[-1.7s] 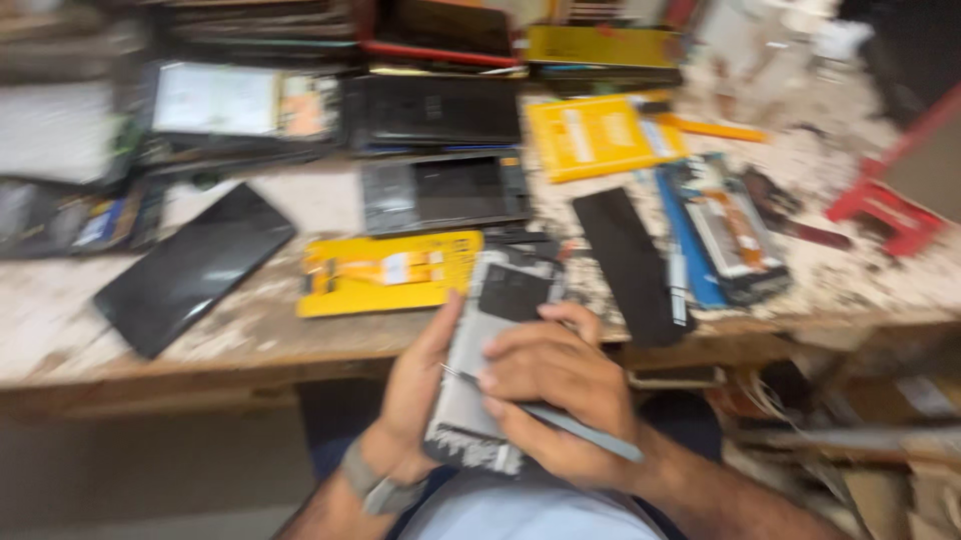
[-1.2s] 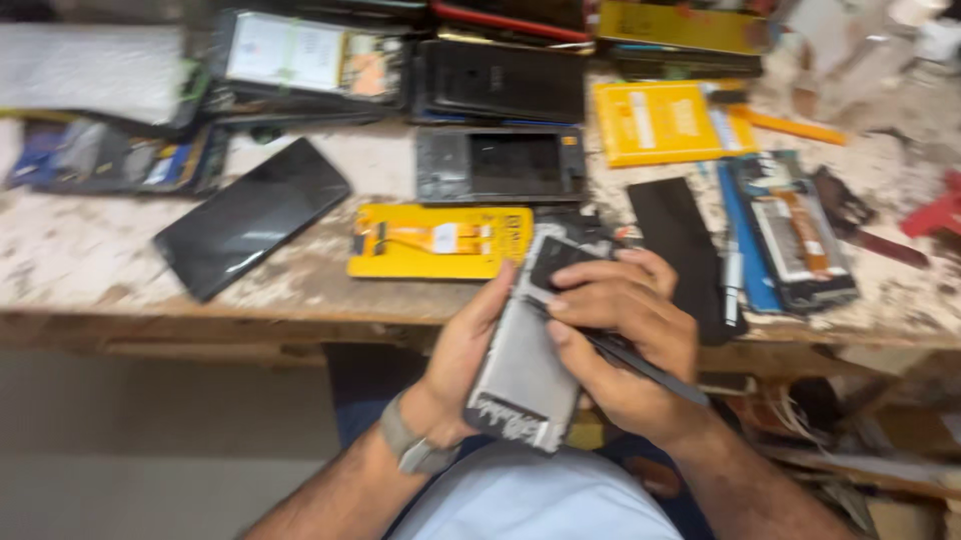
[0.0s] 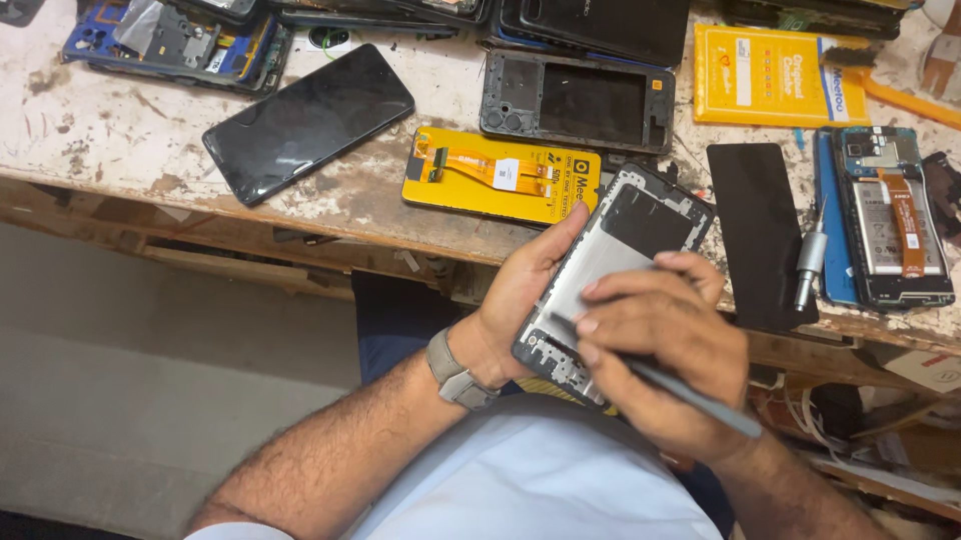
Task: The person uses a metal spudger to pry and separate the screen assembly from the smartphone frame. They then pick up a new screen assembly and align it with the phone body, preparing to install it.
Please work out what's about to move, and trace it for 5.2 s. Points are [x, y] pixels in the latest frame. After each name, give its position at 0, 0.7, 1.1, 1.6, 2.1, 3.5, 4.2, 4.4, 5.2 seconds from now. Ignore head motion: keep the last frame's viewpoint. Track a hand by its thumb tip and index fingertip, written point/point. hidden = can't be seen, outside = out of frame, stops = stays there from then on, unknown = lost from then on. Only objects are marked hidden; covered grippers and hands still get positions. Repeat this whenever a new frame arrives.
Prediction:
black phone frame with silver inner plate: [613, 278] [621, 272] [619, 266] [619, 263] [620, 261] [640, 269] [626, 256] [622, 258] [614, 270]
dark grey metal tweezers (prying tool): [661, 378] [651, 377] [639, 414] [643, 391] [644, 407] [683, 429] [634, 422] [642, 416] [659, 379]
left hand: [577, 206]/[651, 238] [585, 200]/[663, 236] [587, 195]/[658, 238] [582, 195]/[665, 224] [584, 194]/[663, 223] [602, 200]/[676, 241] [581, 190]/[665, 220] [575, 195]/[663, 217] [560, 207]/[643, 221]
right hand: [582, 349]/[589, 342] [586, 347]/[592, 341] [572, 378]/[575, 366] [575, 356]/[581, 356] [570, 373]/[575, 368] [606, 410]/[604, 395] [572, 374]/[587, 369] [576, 360]/[590, 354] [595, 328]/[608, 320]

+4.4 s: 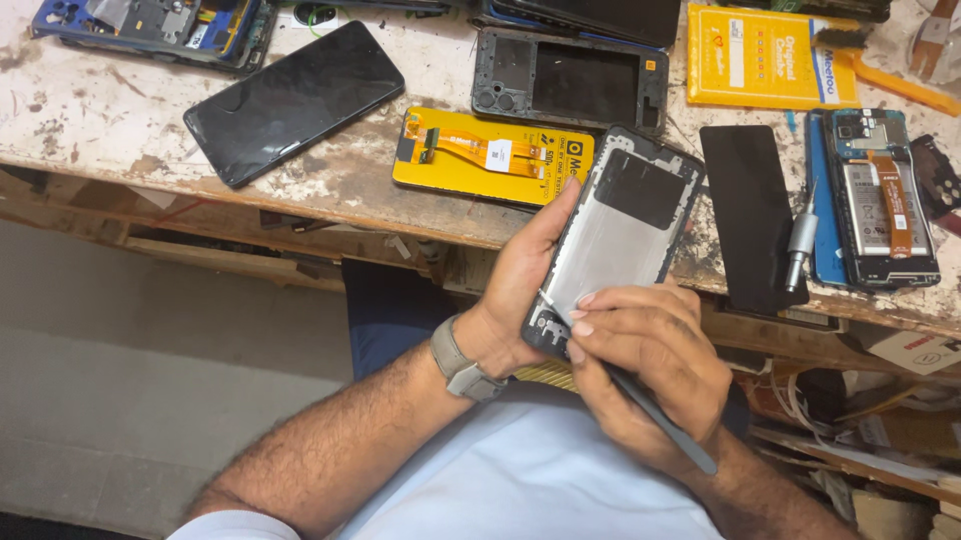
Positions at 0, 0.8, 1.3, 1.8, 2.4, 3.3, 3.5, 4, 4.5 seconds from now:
black phone frame with silver inner plate: [614, 243] [606, 255] [603, 302] [594, 301] [566, 239] [417, 233] [425, 225] [495, 262] [535, 270]
dark grey metal tweezers (prying tool): [637, 393] [654, 355] [704, 293] [705, 264] [725, 369] [630, 204] [645, 212] stops
yellow-orange cleaning brush: [889, 81] [889, 81] [889, 81] [889, 81] [889, 81] [889, 81] [889, 81] [851, 68] outside
left hand: [567, 180]/[655, 201] [553, 192]/[635, 205] [561, 240]/[627, 245] [546, 247]/[602, 247] [482, 180]/[615, 163] [341, 199]/[430, 158] [345, 189]/[432, 150] [426, 215]/[522, 194] [480, 214]/[576, 205]
right hand: [569, 343]/[584, 336] [588, 312]/[601, 302] [618, 256]/[635, 242] [621, 230]/[636, 213] [662, 334]/[675, 297] [575, 232]/[612, 252] [695, 180]/[718, 190] [828, 85]/[844, 60] [919, 13]/outside

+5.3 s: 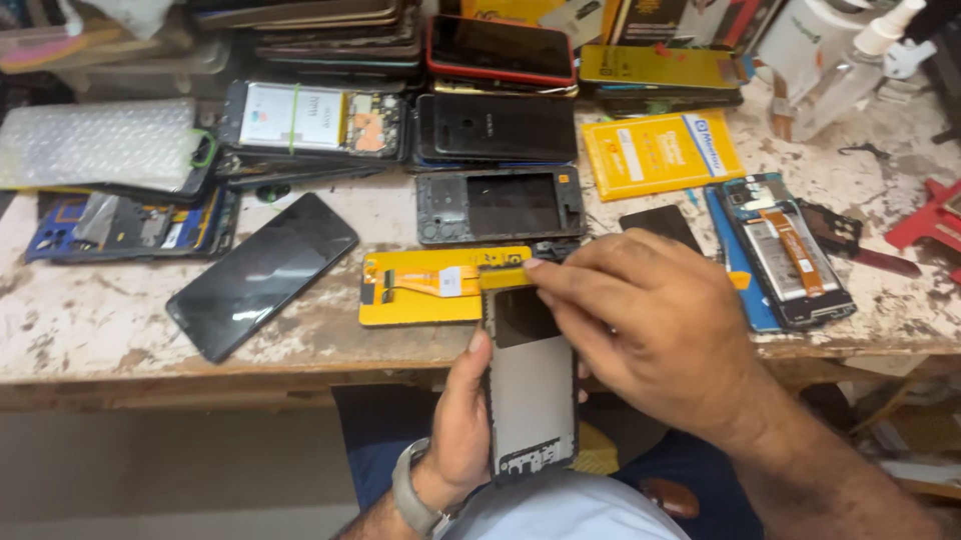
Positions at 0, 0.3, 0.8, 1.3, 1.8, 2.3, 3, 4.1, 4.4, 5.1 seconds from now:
black phone frame with silver inner plate: [532, 381] [518, 364] [507, 370] [507, 365] [516, 376] [506, 374] [492, 372] [480, 349] [485, 352] [521, 336]
dark grey metal tweezers (prying tool): [589, 299] [589, 299] [589, 299] [589, 299] [589, 299] [589, 299] [589, 299] [591, 276] [602, 273] [616, 273]
yellow-orange cleaning brush: [601, 276] [647, 268] [646, 254] [642, 256] [589, 269] [650, 255] [690, 126] [666, 161] stops
left hand: [480, 328]/[567, 332] [461, 326]/[544, 308] [447, 326]/[544, 304] [435, 315]/[541, 301] [450, 321]/[552, 326] [446, 318]/[547, 313] [420, 322]/[517, 299] [392, 311]/[488, 274] [399, 306]/[500, 279] [462, 280]/[532, 263]
right hand: [564, 305]/[553, 271] [590, 281]/[580, 250] [612, 264]/[601, 236] [615, 259]/[605, 228] [553, 294]/[542, 265] [568, 275]/[561, 249] [643, 146]/[644, 127] [617, 287]/[622, 292] [634, 274]/[615, 264] [634, 272]/[602, 264]

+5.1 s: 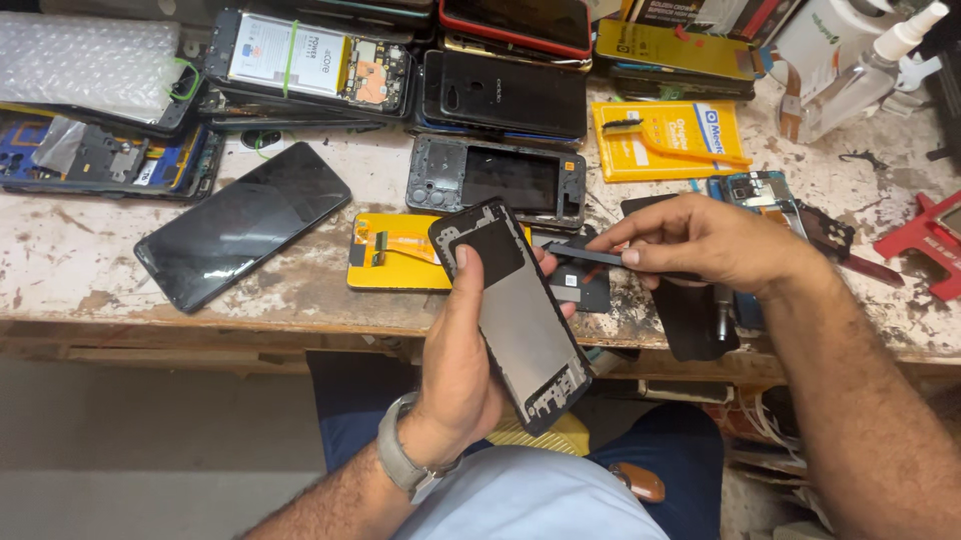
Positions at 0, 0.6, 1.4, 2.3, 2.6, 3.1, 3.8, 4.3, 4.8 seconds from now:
black phone frame with silver inner plate: [512, 316] [517, 319] [527, 308] [472, 308] [468, 306] [468, 307] [476, 319] stops
dark grey metal tweezers (prying tool): [616, 260] [634, 263] [664, 248] [672, 440] [668, 447] [663, 453] [638, 446] [644, 452] [645, 451]
left hand: [457, 253]/[528, 244] [463, 247]/[540, 247] [482, 243]/[555, 248] [369, 282]/[470, 236] [367, 281]/[472, 237] [366, 283]/[465, 237] [389, 285]/[486, 251] [382, 293]/[471, 247] [389, 291]/[483, 252]
right hand: [628, 262]/[596, 252] [645, 255]/[607, 250] [683, 242]/[638, 232] [617, 395]/[637, 390] [610, 399]/[622, 394] [610, 401]/[623, 400] [588, 395]/[595, 390] stops

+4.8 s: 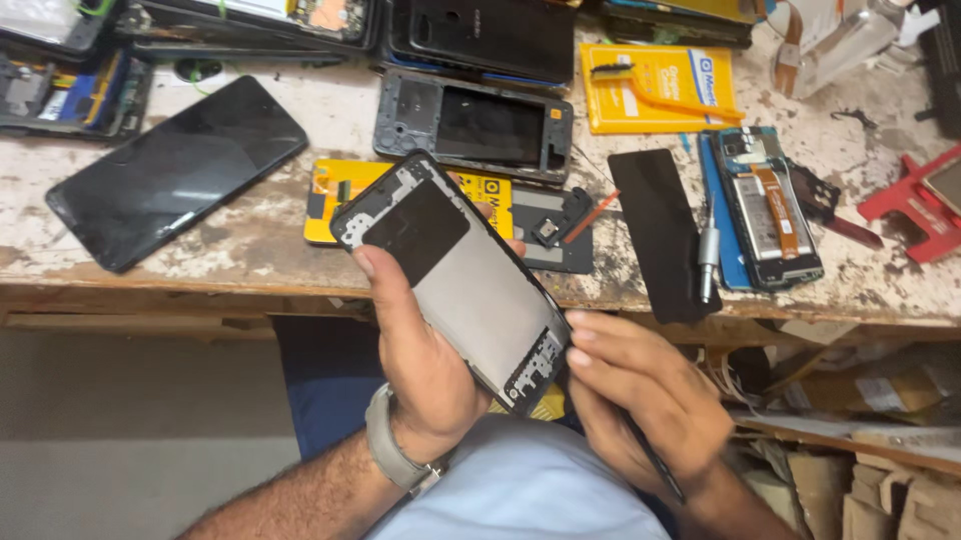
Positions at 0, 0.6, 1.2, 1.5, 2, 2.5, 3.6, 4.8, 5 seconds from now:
black phone frame with silver inner plate: [452, 282] [458, 291] [474, 307] [485, 320] [517, 342] [518, 352] [528, 376] [505, 381] [510, 378]
dark grey metal tweezers (prying tool): [628, 418] [620, 419] [614, 404] [611, 401] [606, 357] [608, 369] [628, 361] [512, 262] [516, 258]
left hand: [356, 253]/[460, 211] [372, 267]/[474, 225] [390, 273]/[507, 235] [407, 285]/[514, 249] [453, 310]/[520, 267] [455, 316]/[523, 275] [449, 323]/[536, 299] [459, 353]/[503, 316] [468, 346]/[512, 332]
right hand: [565, 355]/[582, 351] [560, 349]/[570, 348] [555, 337]/[568, 336] [552, 337]/[560, 334] [555, 308]/[564, 298] [559, 307]/[572, 302] [582, 312]/[590, 307] [538, 284]/[546, 255] [549, 281]/[559, 254]

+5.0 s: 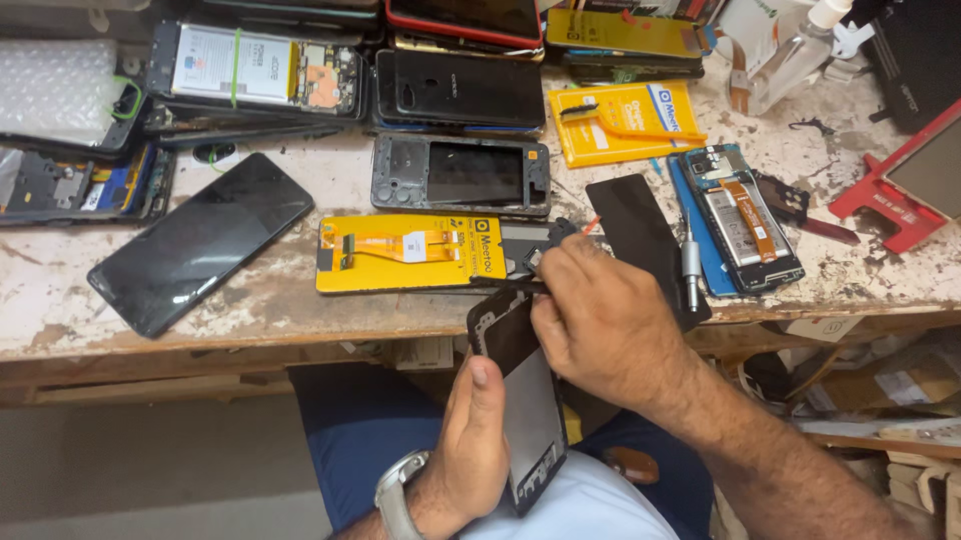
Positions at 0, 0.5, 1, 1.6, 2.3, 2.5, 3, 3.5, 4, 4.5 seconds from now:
black phone frame with silver inner plate: [520, 399] [527, 391] [532, 390] [531, 386] [520, 376] [512, 373] [522, 383] [530, 392] [519, 374] [521, 375]
dark grey metal tweezers (prying tool): [510, 283] [578, 271] [599, 301] [612, 316] [639, 396] [656, 402] [580, 301] [526, 295] [569, 290] [568, 264]
left hand: [475, 371]/[517, 355] [475, 350]/[539, 330] [481, 351]/[545, 335] [477, 346]/[548, 331] [460, 338]/[527, 318] [451, 337]/[519, 314] [469, 355]/[533, 330] [507, 370]/[526, 292] [484, 350]/[520, 287] [488, 361]/[523, 292]
right hand: [544, 301]/[550, 275] [560, 278]/[569, 278] [567, 284]/[574, 287] [579, 300]/[584, 307] [593, 371]/[596, 371] [610, 372]/[613, 370] [553, 305]/[563, 304] [546, 307]/[556, 282] [551, 291]/[563, 286] [535, 275]/[546, 277]

